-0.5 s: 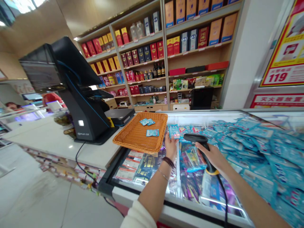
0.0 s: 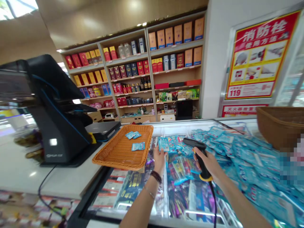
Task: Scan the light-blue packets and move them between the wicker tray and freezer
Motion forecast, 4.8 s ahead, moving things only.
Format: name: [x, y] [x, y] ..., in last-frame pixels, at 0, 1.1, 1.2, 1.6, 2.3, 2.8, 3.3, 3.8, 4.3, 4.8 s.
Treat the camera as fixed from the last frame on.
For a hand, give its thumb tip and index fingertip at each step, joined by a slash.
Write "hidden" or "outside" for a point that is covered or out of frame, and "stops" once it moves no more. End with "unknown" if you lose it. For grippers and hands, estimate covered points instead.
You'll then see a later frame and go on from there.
black and yellow barcode scanner: [199, 155] [223, 155] [210, 153] [180, 154] [188, 155] [187, 160] [187, 160] [188, 158] [246, 154] [256, 161]
light-blue packet: [138, 146] [138, 146] [138, 146] [140, 147] [158, 134] [161, 143] [160, 143] [161, 143] [187, 140] [203, 136]
left hand: [165, 145]/[164, 143] [185, 134]/[185, 129] [169, 135]/[170, 130] [139, 149]/[137, 144] [157, 137]/[155, 135] [161, 145]/[160, 144] [160, 145]/[159, 143] [161, 144]/[160, 144] [187, 142]/[184, 142] [204, 142]/[202, 134]
right hand: [193, 147]/[195, 154] [215, 146]/[216, 151] [202, 145]/[204, 151] [174, 149]/[178, 157] [182, 148]/[185, 154] [179, 154]/[184, 162] [179, 153]/[183, 163] [180, 152]/[185, 161] [234, 145]/[236, 152] [243, 150]/[248, 160]

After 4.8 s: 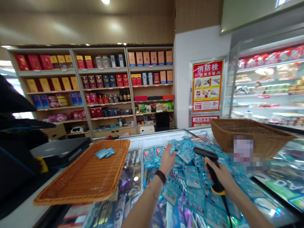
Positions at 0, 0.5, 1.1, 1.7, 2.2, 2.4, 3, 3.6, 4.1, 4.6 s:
black and yellow barcode scanner: [211, 165] [185, 166] [159, 167] [158, 168] [161, 169] [161, 169] [163, 169] [160, 173] [161, 172] [185, 162]
light-blue packet: [102, 153] [102, 153] [101, 154] [111, 166] [108, 166] [111, 165] [135, 146] [138, 157] [138, 157] [159, 153]
light-blue packet: [110, 153] [110, 153] [111, 153] [113, 168] [110, 169] stops
left hand: [176, 153]/[174, 146] [120, 154]/[122, 148] [114, 156]/[111, 149] [108, 173]/[112, 169] [104, 173]/[102, 169] [108, 170]/[102, 169] [132, 150]/[132, 150] [136, 160]/[136, 160] [137, 160]/[138, 160] [159, 153]/[158, 155]

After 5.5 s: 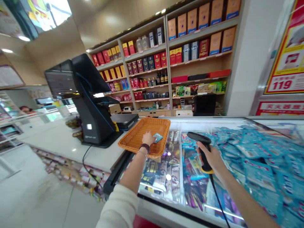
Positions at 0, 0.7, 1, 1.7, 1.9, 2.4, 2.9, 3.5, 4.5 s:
black and yellow barcode scanner: [203, 148] [203, 153] [205, 152] [202, 154] [202, 155] [216, 155] [278, 168] [232, 165] [188, 163]
light-blue packet: [157, 137] [162, 129] [181, 139] [180, 142] [181, 142] [182, 143] [233, 137] hidden hidden
left hand: [156, 137]/[152, 134] [160, 130]/[159, 128] [179, 139]/[177, 136] [180, 144]/[177, 140] [180, 144]/[177, 140] [180, 143]/[177, 140] [234, 141]/[229, 134] [201, 139]/[199, 142] [194, 173]/[188, 162]
right hand: [197, 142]/[199, 150] [198, 146]/[199, 152] [199, 146]/[201, 152] [196, 148]/[198, 156] [196, 148]/[198, 157] [211, 148]/[211, 157] [267, 157]/[263, 165] [226, 156]/[224, 163] [201, 162]/[192, 157]

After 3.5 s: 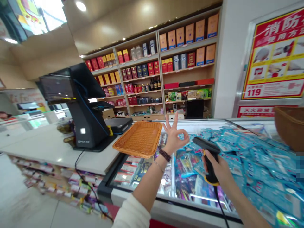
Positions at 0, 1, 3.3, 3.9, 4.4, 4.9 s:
black and yellow barcode scanner: [209, 156] [175, 157] [156, 144] [147, 141] [143, 135] [165, 147]
left hand: [186, 137]/[185, 140] [179, 164]/[176, 158] [160, 142]/[159, 147] [153, 139]/[151, 144] [149, 135]/[148, 140] [170, 147]/[168, 151]
right hand: [204, 149]/[204, 156] [186, 156]/[180, 154] [279, 130]/[303, 128] [183, 144]/[187, 146] [181, 143]/[188, 148] [188, 140]/[193, 143]

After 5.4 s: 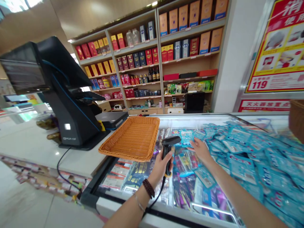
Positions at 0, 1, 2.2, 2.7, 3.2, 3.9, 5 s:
black and yellow barcode scanner: [168, 149] [174, 146] [168, 147] [136, 140] [114, 145] [158, 138] [172, 145]
light-blue packet: [187, 137] [189, 138] [186, 134] [163, 124] [142, 135] [140, 140] [140, 140]
left hand: [173, 151]/[172, 154] [181, 145]/[177, 149] [173, 144]/[172, 148] [141, 137]/[141, 143] [119, 141]/[120, 149] [165, 138]/[163, 144] [178, 142]/[176, 148]
right hand: [187, 141]/[191, 144] [189, 139]/[198, 144] [186, 134]/[191, 136] [163, 126]/[167, 129] [147, 135]/[145, 133] [212, 134]/[214, 131] [193, 135]/[198, 138]

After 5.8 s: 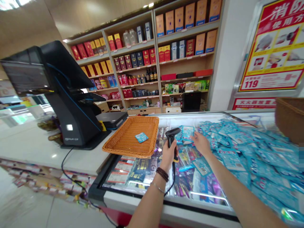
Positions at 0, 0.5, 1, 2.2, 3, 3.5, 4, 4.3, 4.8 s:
black and yellow barcode scanner: [171, 139] [174, 141] [175, 141] [104, 150] [161, 138] [171, 144] [176, 143] stops
light-blue packet: [188, 133] [188, 134] [188, 135] [137, 138] [140, 137] stops
left hand: [177, 139]/[175, 144] [181, 140]/[178, 145] [181, 141]/[178, 145] [109, 147]/[112, 153] [167, 137]/[165, 143] [178, 141]/[175, 147] [183, 143]/[181, 148] stops

